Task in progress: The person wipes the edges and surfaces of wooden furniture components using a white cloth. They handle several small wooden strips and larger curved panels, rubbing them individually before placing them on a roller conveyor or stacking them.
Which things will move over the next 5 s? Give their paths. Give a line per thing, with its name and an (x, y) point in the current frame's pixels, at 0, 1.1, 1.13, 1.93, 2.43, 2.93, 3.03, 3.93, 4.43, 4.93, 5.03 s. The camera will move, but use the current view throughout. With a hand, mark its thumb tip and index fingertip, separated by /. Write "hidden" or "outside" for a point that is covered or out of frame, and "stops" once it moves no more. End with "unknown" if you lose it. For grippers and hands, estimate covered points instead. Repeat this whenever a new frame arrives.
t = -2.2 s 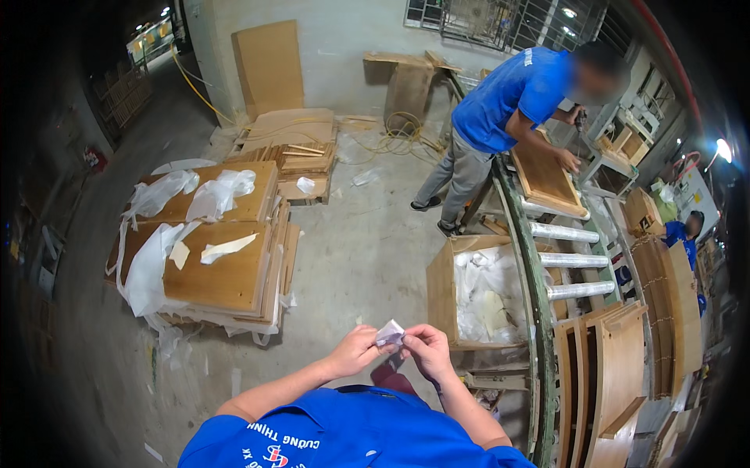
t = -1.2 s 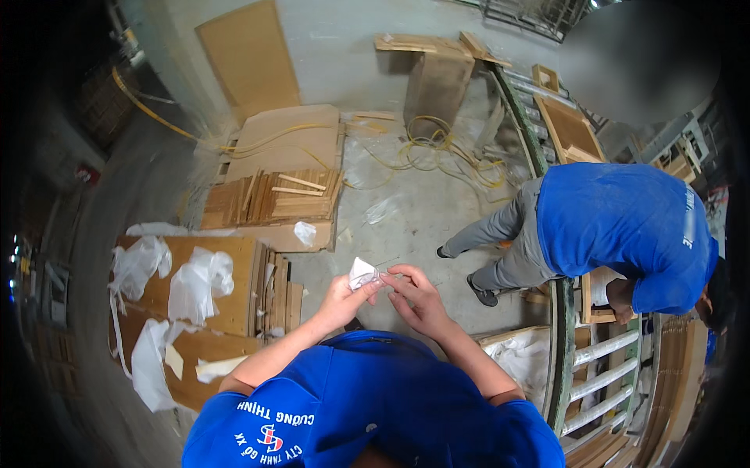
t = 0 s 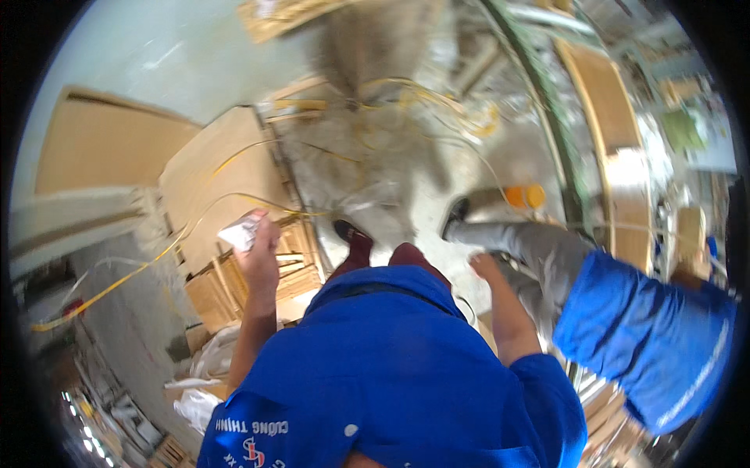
small folded white cloth: (240, 233) (219, 172) (220, 170) (225, 191) (228, 229) (229, 226) (227, 223) (239, 186) (230, 208) (238, 190) (239, 191)
yellowish wooden strip: (299, 105) (299, 105) (299, 105) (299, 105) (283, 107) (291, 108) (292, 106) (238, 170) (243, 144) (245, 167) (245, 163)
brown wooden strip: hidden (223, 91) (223, 91) (267, 120) (275, 133) stops
white foam wrapping sheet: hidden hidden hidden (280, 112) (280, 112) (280, 105) (281, 102) (216, 157) (239, 146) (248, 167) (253, 173)
left hand: (264, 222)/(261, 215) (228, 159)/(224, 161) (229, 157)/(224, 159) (230, 180)/(227, 184) (228, 223)/(226, 224) (229, 218)/(227, 220) (228, 217)/(226, 218) (244, 174)/(242, 178) (234, 195)/(230, 200) (244, 178)/(243, 182) (246, 179)/(245, 184)
right hand: (455, 260)/(458, 257) (336, 120)/(337, 120) (331, 118)/(332, 118) (300, 123)/(296, 116) (305, 115)/(301, 102) (302, 104)/(297, 113) (303, 104)/(299, 112) (270, 146)/(258, 144) (271, 129)/(267, 145) (270, 143)/(265, 154) (272, 147)/(263, 148)

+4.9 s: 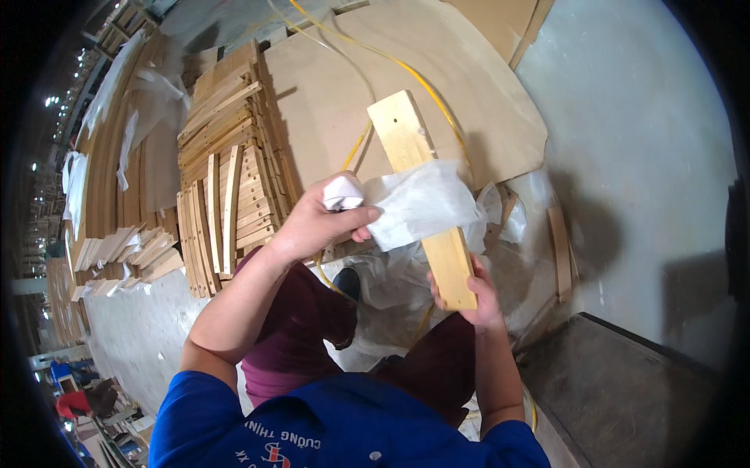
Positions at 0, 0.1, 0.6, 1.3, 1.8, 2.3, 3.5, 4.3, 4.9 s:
small folded white cloth: (341, 194) (334, 200) (348, 286) (316, 236) (453, 276) (457, 267) (475, 260) (413, 287) (422, 355)
yellowish wooden strip: (423, 197) (433, 190) (509, 129) stops
brown wooden strip: (489, 239) (489, 239) (489, 239) (489, 239) (489, 239) (482, 236) (503, 230) stops
brown wooden strip: (560, 253) (560, 253) (560, 253) (550, 247) (515, 295) (523, 301) (526, 324) (533, 247) (508, 234)
white foam wrapping sheet: (420, 205) (403, 218) (372, 284) (397, 273) stops
crumpled white foam scrap: (487, 211) (487, 211) (487, 211) (487, 211) (487, 211) (487, 211) (498, 266) (455, 302) hidden
left hand: (375, 214)/(364, 210) (370, 223)/(357, 218) (356, 294)/(360, 281) (341, 256)/(327, 246) (453, 292)/(451, 282) (467, 277)/(454, 268) (472, 270)/(472, 261) (392, 319)/(392, 314) (407, 342)/(417, 340)
right hand: (469, 277)/(447, 251) (459, 268)/(462, 239) (523, 197)/(530, 192) (537, 284)/(558, 282) (510, 320)/(498, 314) (521, 332)/(510, 317) (530, 349)/(525, 343) (516, 274)/(533, 271) (476, 275)/(506, 264)

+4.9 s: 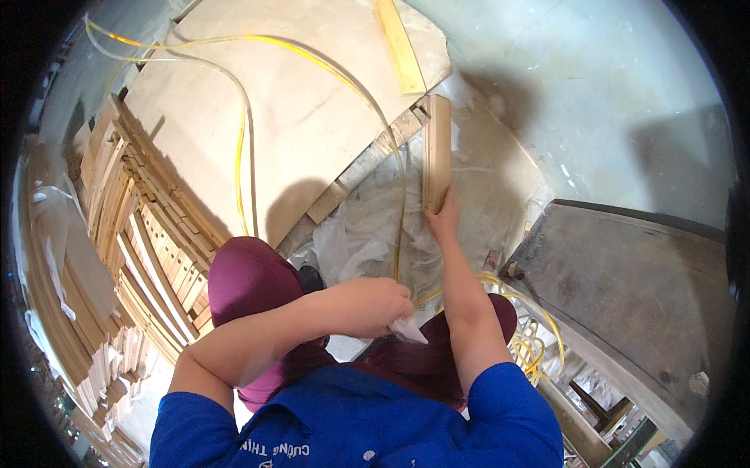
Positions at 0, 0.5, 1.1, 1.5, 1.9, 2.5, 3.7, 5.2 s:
small folded white cloth: (408, 330) (372, 324) hidden hidden hidden hidden hidden hidden
brown wooden strip: (429, 154) (461, 195) hidden hidden hidden hidden hidden hidden
brown wooden strip: (441, 153) (474, 194) hidden hidden hidden hidden hidden hidden
left hand: (387, 325)/(395, 317) (373, 355)/(372, 344) unknown
right hand: (427, 209)/(453, 184) (470, 273)/(463, 257) unknown

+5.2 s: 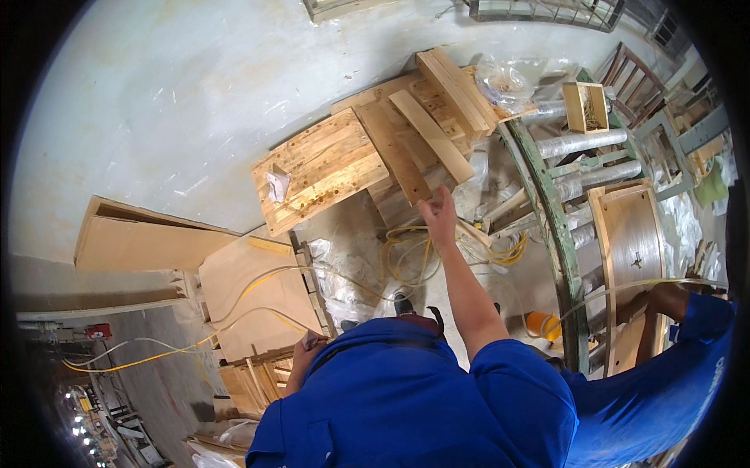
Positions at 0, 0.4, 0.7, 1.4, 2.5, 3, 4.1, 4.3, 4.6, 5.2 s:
small folded white cloth: (312, 339) (312, 340) (316, 338) (323, 322) (325, 320) (320, 333) (321, 332) (309, 340) (308, 352) (301, 364)
brown wooden strip: (394, 152) (390, 157) (406, 147) (556, 174) (527, 166) (452, 124) (442, 101) stops
brown wooden strip: (431, 136) (431, 136) (431, 136) (431, 136) (431, 136) (431, 136) (432, 144) (423, 182) (425, 195) (417, 205)
left hand: (325, 341)/(325, 339) (326, 340)/(327, 338) (329, 341)/(330, 338) (336, 326)/(337, 322) (336, 328)/(335, 321) (331, 339)/(331, 335) (334, 336)/(334, 332) (323, 342)/(325, 337) (318, 356)/(319, 352) (312, 370)/(314, 365)
right hand: (422, 199)/(442, 183) (412, 204)/(427, 180) (435, 188)/(433, 183) (548, 221)/(559, 219) (534, 232)/(540, 223) (496, 165)/(496, 163) (456, 185)/(449, 183) (452, 224)/(433, 223) (452, 238)/(435, 234) (442, 244)/(428, 241)

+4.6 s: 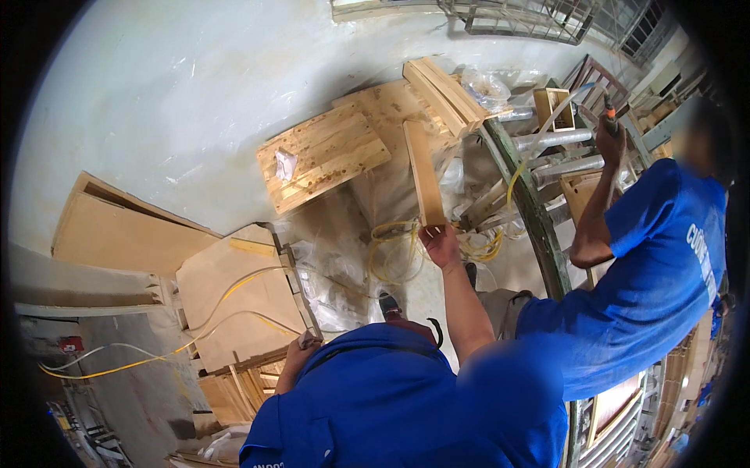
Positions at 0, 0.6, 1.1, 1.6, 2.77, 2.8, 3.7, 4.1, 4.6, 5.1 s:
small folded white cloth: (308, 339) (300, 355) (303, 350) (320, 274) (365, 186) (365, 184) (288, 355) (305, 375) (336, 419) (319, 458)
brown wooden strip: (424, 174) (426, 175) (455, 245) (463, 176) (437, 189) (434, 191) (406, 270) (367, 270) (230, 274) (230, 274)
left hand: (319, 343)/(320, 339) (312, 360)/(313, 356) (313, 355)/(315, 352) (334, 277)/(333, 262) (372, 195)/(369, 196) (373, 195)/(370, 195) (297, 356)/(297, 350) (312, 369)/(310, 367) (337, 410)/(335, 409) (321, 452)/(318, 450)
right hand: (447, 215)/(431, 212) (441, 217)/(428, 215) (468, 271)/(457, 272) (459, 186)/(461, 181) (432, 207)/(446, 198) (430, 210)/(444, 200) (421, 282)/(420, 287) (346, 270)/(352, 267) (291, 284)/(287, 277) (358, 372)/(366, 367)

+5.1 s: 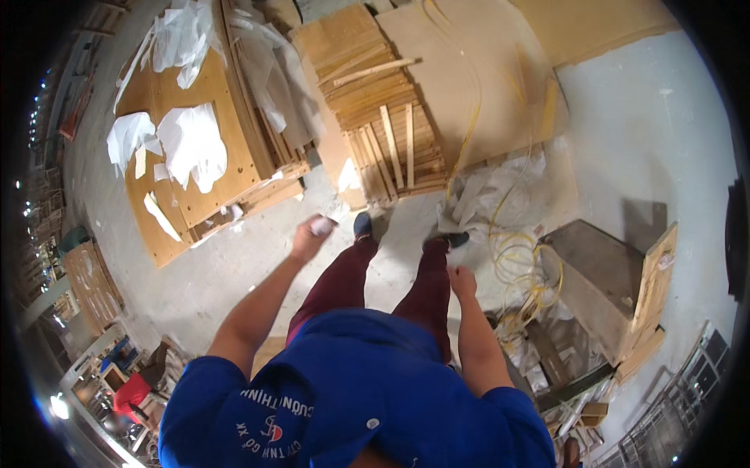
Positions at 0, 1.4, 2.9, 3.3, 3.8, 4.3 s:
small folded white cloth: (321, 226) (261, 234) (325, 225) (446, 322) (543, 340) (634, 309)
bundle of drilled wooden strips: (370, 164) (361, 156) (386, 242) (492, 366) (584, 372) (647, 333)
left hand: (334, 230)/(337, 226) (274, 234)/(272, 235) (340, 236)/(342, 237) (451, 340)/(458, 334) (537, 361)/(538, 354) (626, 327)/(625, 321)
right hand: (451, 265)/(455, 272) (359, 192)/(382, 167) (382, 277)/(371, 246) (474, 391)/(473, 347) (564, 395)/(581, 356) (636, 347)/(649, 317)

